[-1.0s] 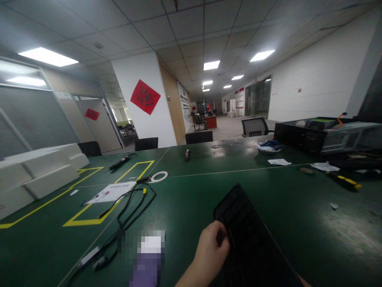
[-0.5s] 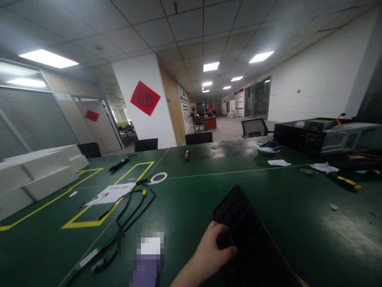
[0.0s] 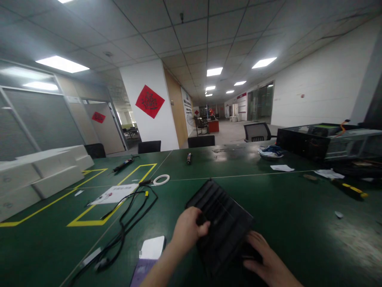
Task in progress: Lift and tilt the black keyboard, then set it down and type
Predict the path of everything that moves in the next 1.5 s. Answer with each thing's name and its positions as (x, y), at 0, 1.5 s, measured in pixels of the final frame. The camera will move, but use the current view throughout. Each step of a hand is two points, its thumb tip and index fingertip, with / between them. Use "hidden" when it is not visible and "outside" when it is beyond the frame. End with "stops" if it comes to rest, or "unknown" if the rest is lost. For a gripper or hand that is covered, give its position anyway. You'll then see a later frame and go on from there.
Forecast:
black keyboard: (220, 226) (166, 205)
black computer mouse: (251, 253) (336, 246)
left hand: (206, 225)/(201, 216) (138, 225)/(144, 217)
right hand: (245, 262)/(238, 239) (332, 250)/(331, 235)

